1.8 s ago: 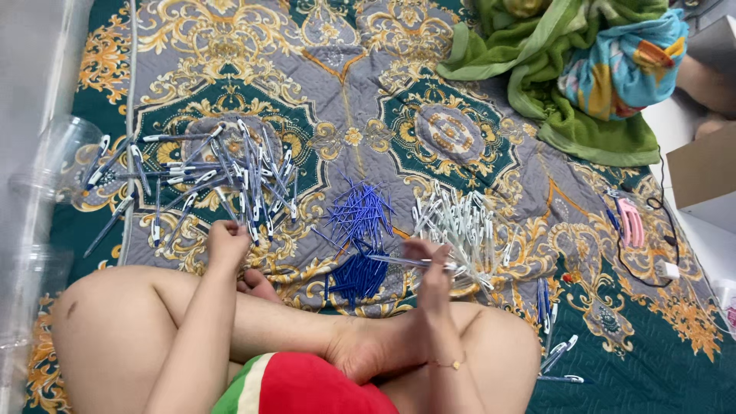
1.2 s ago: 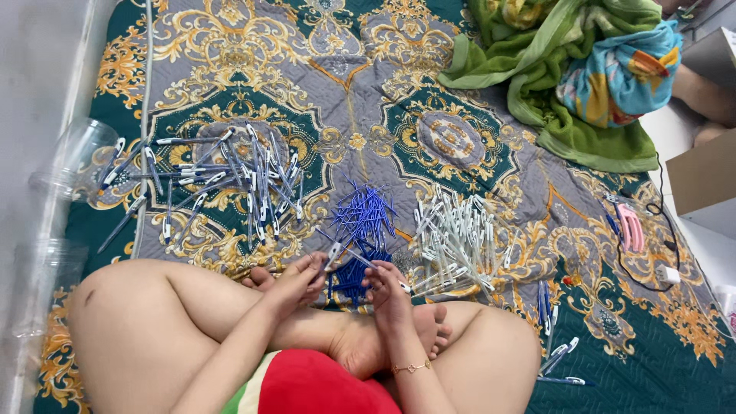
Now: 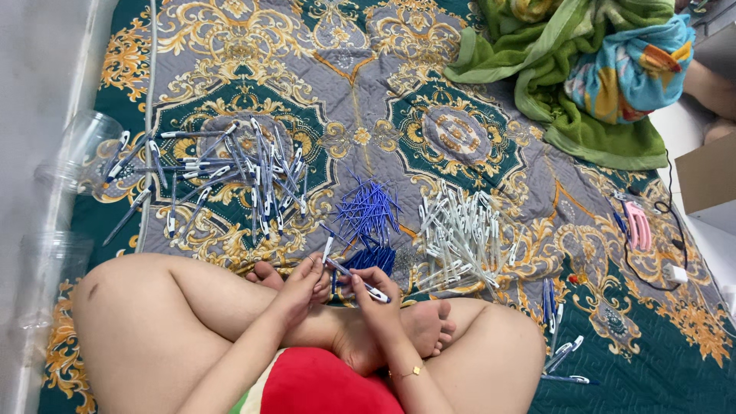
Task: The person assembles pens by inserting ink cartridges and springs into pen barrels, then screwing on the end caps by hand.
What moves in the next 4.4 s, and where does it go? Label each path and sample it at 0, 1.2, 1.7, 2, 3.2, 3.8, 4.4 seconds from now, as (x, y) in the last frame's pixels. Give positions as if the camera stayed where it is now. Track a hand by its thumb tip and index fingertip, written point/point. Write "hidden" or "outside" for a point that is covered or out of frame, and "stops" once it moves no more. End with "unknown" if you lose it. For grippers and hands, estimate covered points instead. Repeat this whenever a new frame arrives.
clear pen with white clip and blue tip: (359, 282) (380, 240) (374, 274) (369, 274) (370, 250) (386, 246) (369, 276)
clear pen barrel with white clip: (324, 258) (337, 269) (324, 262) (323, 261) (334, 268) (335, 270) (324, 262)
left hand: (320, 257)/(334, 258) (331, 266)/(353, 267) (321, 262)/(329, 269) (323, 263)/(329, 268) (330, 265)/(340, 274) (331, 269)/(341, 275) (324, 259)/(334, 260)
right hand: (353, 276)/(350, 270) (382, 224)/(369, 258) (364, 266)/(359, 261) (361, 269)/(355, 263) (366, 238)/(359, 246) (402, 230)/(369, 241) (354, 268)/(351, 262)

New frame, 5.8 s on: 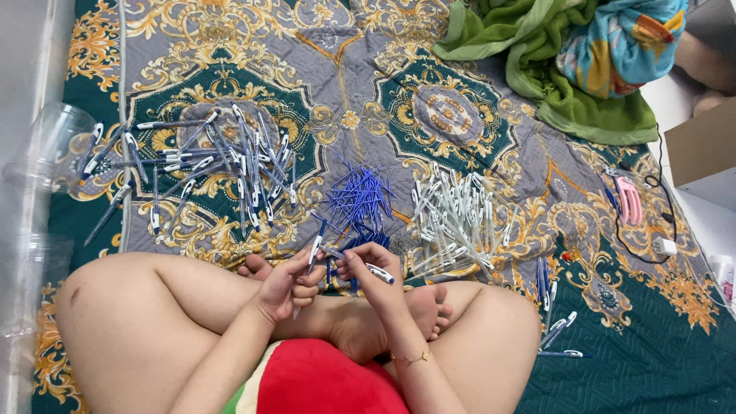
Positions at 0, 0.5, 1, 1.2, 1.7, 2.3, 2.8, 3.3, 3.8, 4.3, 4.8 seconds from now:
clear pen with white clip and blue tip: (363, 266) (347, 272) (339, 274) (379, 247) (356, 241) (386, 242) (352, 243) (350, 248) (366, 241) (361, 269) (369, 264)
clear pen barrel with white clip: (314, 253) (308, 256) (318, 256) (317, 254) (326, 262) (318, 255) (325, 259) (321, 261) (318, 258) (312, 258) (310, 247)
left hand: (312, 251)/(319, 256) (308, 248)/(315, 246) (317, 254)/(326, 246) (315, 251)/(325, 256) (323, 261)/(334, 262) (317, 252)/(330, 251) (320, 259)/(332, 255) (320, 259)/(330, 254) (318, 254)/(330, 255) (307, 245)/(323, 251) (311, 246)/(326, 248)
right hand: (346, 252)/(344, 252) (329, 256)/(327, 257) (325, 264)/(327, 268) (367, 224)/(360, 244) (329, 231)/(328, 249) (388, 225)/(367, 235) (338, 236)/(334, 223) (332, 244)/(329, 236) (374, 219)/(350, 229) (345, 258)/(337, 256) (359, 250)/(348, 248)

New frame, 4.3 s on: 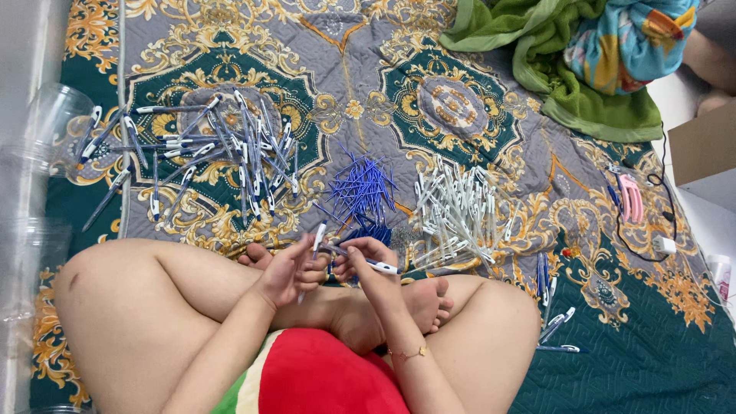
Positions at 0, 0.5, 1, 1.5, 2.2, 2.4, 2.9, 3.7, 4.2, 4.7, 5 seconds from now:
clear pen with white clip and blue tip: (365, 260) (374, 255) (364, 266) (352, 268) (363, 261) (361, 261) (351, 274) (357, 236) (365, 230) (380, 240) (363, 255)
clear pen barrel with white clip: (315, 247) (314, 236) (312, 243) (311, 241) (313, 244) (315, 246) (320, 247) (334, 258) (336, 259) (318, 253) (316, 251)
left hand: (310, 234)/(327, 241) (315, 235)/(329, 237) (310, 235)/(334, 238) (307, 235)/(324, 238) (310, 237)/(321, 247) (312, 239)/(321, 249) (317, 240)/(325, 252) (332, 253)/(331, 269) (332, 254)/(335, 267) (318, 244)/(329, 253) (318, 244)/(325, 253)
right hand: (349, 248)/(341, 246) (364, 240)/(353, 238) (345, 252)/(338, 248) (336, 251)/(329, 248) (347, 243)/(339, 243) (344, 245)/(336, 242) (336, 252)/(332, 250) (333, 236)/(344, 260) (350, 226)/(361, 249) (382, 223)/(361, 237) (348, 251)/(343, 247)

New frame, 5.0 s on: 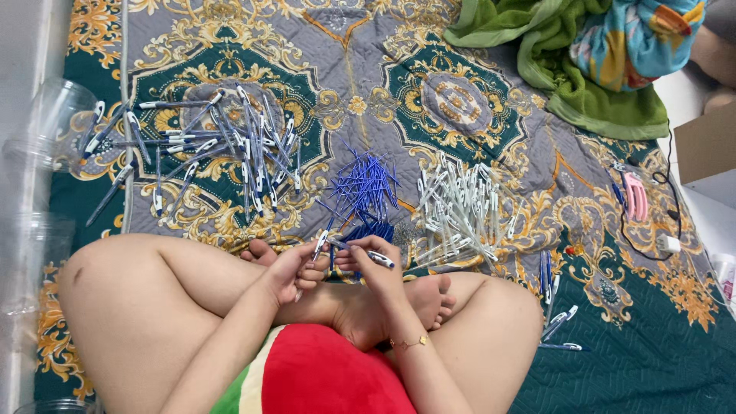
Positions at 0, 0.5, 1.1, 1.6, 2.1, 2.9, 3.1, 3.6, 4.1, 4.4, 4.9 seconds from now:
clear pen with white clip and blue tip: (366, 252) (357, 260) (378, 236) (362, 221) (428, 197) (412, 196) (373, 219) (392, 187) (358, 226) (346, 234) (355, 228)
clear pen barrel with white clip: (319, 247) (317, 243) (322, 241) (327, 248) (336, 258) (322, 246) (323, 245) (316, 254) (325, 260) (316, 267) (332, 250)
left hand: (320, 240)/(327, 250) (315, 238)/(322, 246) (320, 236)/(331, 242) (324, 241)/(330, 250) (334, 254)/(341, 263) (340, 248)/(339, 250) (336, 246)/(337, 249) (321, 235)/(338, 239) (334, 247)/(349, 265) (326, 243)/(338, 258) (332, 249)/(348, 260)
right hand: (350, 248)/(346, 244) (341, 250)/(338, 243) (380, 216)/(372, 229) (355, 202)/(345, 206) (412, 187)/(405, 195) (392, 183)/(385, 188) (344, 223)/(351, 225) (373, 195)/(379, 195) (339, 215)/(337, 235) (332, 235)/(335, 246) (340, 228)/(343, 237)

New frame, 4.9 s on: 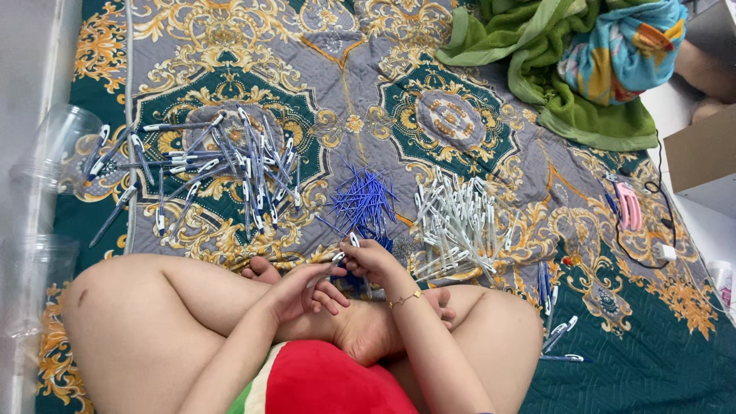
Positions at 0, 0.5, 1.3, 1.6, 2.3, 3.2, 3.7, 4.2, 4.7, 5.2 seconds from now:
clear pen with white clip and blue tip: (354, 243) (404, 230) (395, 223) (482, 230) (413, 253) (369, 270) (370, 272) (362, 275) (375, 269) (373, 237)
clear pen barrel with white clip: (331, 265) (330, 256) (371, 244) hidden hidden hidden hidden hidden hidden hidden
clear pen with white clip and blue refill: (247, 215) (247, 215) (247, 215) (247, 215) (244, 211) (332, 240) (336, 241) (333, 241) (330, 238) (346, 257)
left hand: (331, 264)/(347, 274) (330, 264)/(342, 267) (340, 268)/(342, 260) (320, 231)/(315, 230) (256, 226)/(232, 213) (332, 249)/(340, 246) (333, 250)/(344, 246) (332, 250)/(341, 246) (331, 248)/(339, 246) (342, 264)/(350, 267)
right hand: (339, 243)/(342, 252) (398, 235)/(399, 237) (382, 230)/(385, 229) (470, 225)/(482, 226) (452, 227)/(399, 241) (360, 263)/(356, 257) (362, 264)/(356, 257) (352, 267)/(349, 261) (366, 253)/(361, 262) (352, 235)/(357, 252)

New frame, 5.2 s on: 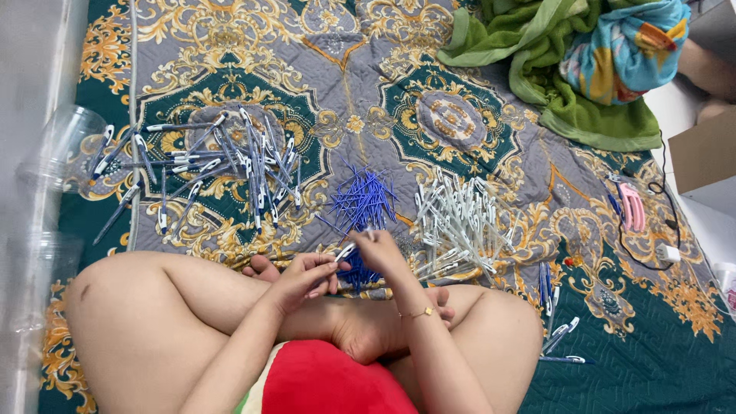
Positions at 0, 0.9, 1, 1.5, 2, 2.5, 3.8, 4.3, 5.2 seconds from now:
clear pen with white clip and blue tip: (369, 237) (375, 264) (374, 263) (364, 268) (365, 263) (347, 274) (380, 231) (371, 240) (365, 236)
clear pen with white clip and blue refill: (340, 256) (320, 263) (321, 262) (321, 257) (321, 257) (324, 254) (331, 257) (333, 260) (333, 268)
left hand: (337, 263)/(346, 266) (329, 257)/(338, 251) (332, 257)/(340, 252) (335, 253)/(334, 248) (332, 264)/(330, 245) (335, 261)/(337, 244) (340, 267)/(345, 256) (340, 269)/(344, 259) (339, 279)/(335, 290)
right hand: (349, 235)/(353, 252) (359, 256)/(355, 253) (360, 254)/(354, 251) (351, 257)/(346, 252) (348, 251)/(345, 250) (336, 261)/(340, 270) (358, 225)/(356, 237) (362, 247)/(381, 255) (351, 241)/(353, 255)

